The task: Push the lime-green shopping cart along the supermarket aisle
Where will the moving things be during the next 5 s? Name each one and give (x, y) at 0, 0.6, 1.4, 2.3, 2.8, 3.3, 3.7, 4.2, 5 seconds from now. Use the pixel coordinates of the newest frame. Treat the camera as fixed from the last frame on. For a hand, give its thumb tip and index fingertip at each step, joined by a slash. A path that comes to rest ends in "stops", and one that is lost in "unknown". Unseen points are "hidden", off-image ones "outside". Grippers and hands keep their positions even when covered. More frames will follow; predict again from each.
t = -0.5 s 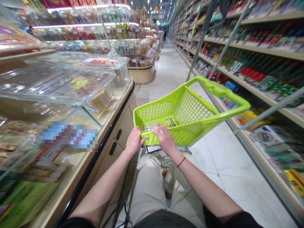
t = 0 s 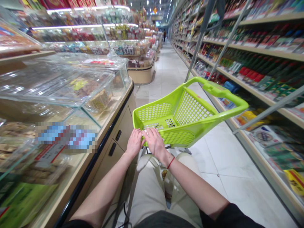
right hand: (146, 137)/(142, 131) (148, 137)/(144, 131) (148, 137)/(143, 132) (159, 136)/(153, 130) (169, 133)/(164, 127) (183, 128)/(178, 122) (172, 133)/(165, 126) (180, 129)/(175, 123) (175, 131)/(168, 125)

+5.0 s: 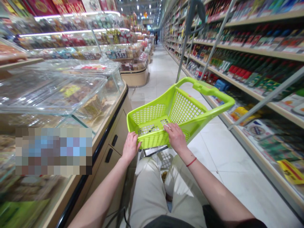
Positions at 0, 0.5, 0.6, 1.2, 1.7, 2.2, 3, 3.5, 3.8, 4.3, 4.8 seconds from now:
right hand: (170, 132)/(164, 126) (179, 129)/(172, 123) (179, 129)/(173, 123) (175, 131)/(167, 126) (171, 133)/(164, 127) (182, 129)/(175, 123) (187, 128)/(180, 122) (176, 133)/(169, 127) (186, 130)/(179, 124) (176, 135)/(168, 129) (189, 132)/(181, 126)

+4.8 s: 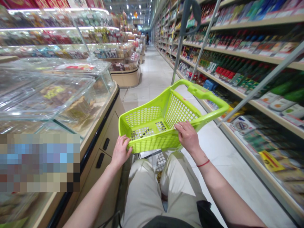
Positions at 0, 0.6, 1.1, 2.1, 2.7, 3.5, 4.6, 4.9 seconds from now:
right hand: (181, 131)/(173, 126) (184, 130)/(177, 125) (176, 135)/(169, 129) (188, 129)/(181, 123) (187, 131)/(179, 124) (190, 129)/(183, 122) (181, 133)/(174, 127) (187, 130)/(180, 124)

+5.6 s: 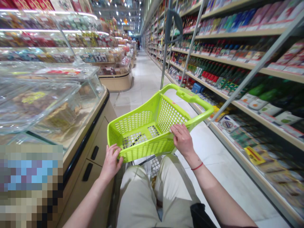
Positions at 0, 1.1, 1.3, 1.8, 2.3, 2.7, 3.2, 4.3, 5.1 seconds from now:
left hand: (121, 156)/(122, 150) (121, 156)/(122, 150) (121, 156)/(122, 150) (121, 156)/(122, 150) (121, 156)/(122, 149) (121, 155)/(123, 150) (119, 155)/(123, 147) (119, 157)/(125, 148) (127, 155)/(127, 149)
right hand: (177, 135)/(169, 128) (187, 127)/(180, 121) (184, 129)/(177, 123) (187, 126)/(180, 123) (183, 129)/(176, 126) (185, 128)/(179, 125) (184, 129)/(177, 126) (196, 122)/(190, 117) (194, 124)/(186, 120)

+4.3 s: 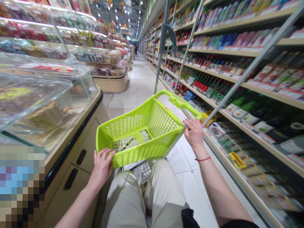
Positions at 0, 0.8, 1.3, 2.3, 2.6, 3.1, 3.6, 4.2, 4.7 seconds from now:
left hand: (109, 162)/(116, 153) (118, 160)/(118, 153) stops
right hand: (187, 128)/(181, 123) (185, 129)/(178, 125) (186, 129)/(179, 124) (190, 128)/(184, 122) (199, 120)/(194, 115) (195, 124)/(189, 118) (195, 124)/(190, 118) (197, 121)/(191, 115) (194, 124)/(187, 118)

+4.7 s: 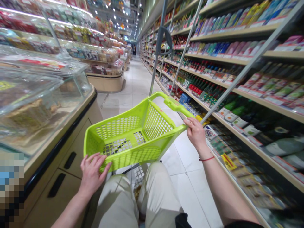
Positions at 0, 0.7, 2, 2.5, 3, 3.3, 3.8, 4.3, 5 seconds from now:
left hand: (109, 163)/(108, 158) (109, 163)/(108, 157) (110, 163)/(108, 158) (124, 162)/(124, 150) (125, 163)/(129, 150) stops
right hand: (189, 127)/(182, 121) (186, 128)/(179, 123) (186, 127)/(180, 122) (183, 130)/(177, 125) (181, 131)/(175, 125) (184, 130)/(178, 122) (181, 132)/(174, 125) (172, 137)/(165, 131) (172, 138)/(166, 132)

